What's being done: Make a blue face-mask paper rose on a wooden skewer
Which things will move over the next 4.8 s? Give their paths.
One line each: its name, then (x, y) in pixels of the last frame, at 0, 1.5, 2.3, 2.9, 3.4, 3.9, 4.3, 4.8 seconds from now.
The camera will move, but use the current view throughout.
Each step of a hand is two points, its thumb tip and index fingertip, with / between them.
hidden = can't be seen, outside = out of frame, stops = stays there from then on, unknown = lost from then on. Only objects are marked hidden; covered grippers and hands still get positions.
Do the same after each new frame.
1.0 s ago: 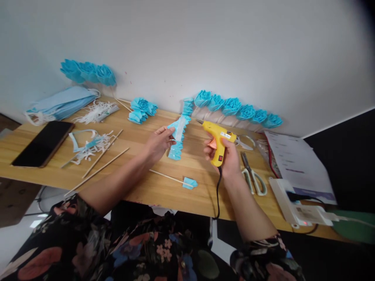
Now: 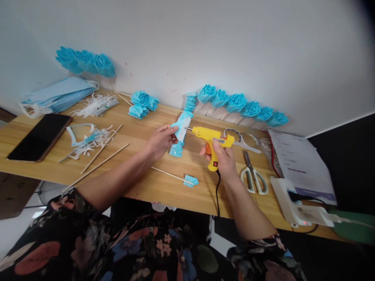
left hand: (180, 127)/(175, 132) (180, 128)/(176, 132) (177, 125)/(177, 126) (179, 127)/(180, 128) (179, 127)/(179, 129) (178, 127)/(180, 129) (176, 123)/(175, 124) (180, 127)/(181, 128)
right hand: (213, 139)/(204, 151) (211, 139)/(206, 154) (209, 143)/(200, 149) (208, 144)/(202, 156) (206, 144)/(204, 160) (204, 147)/(204, 162) (208, 147)/(202, 155) (206, 145)/(202, 158)

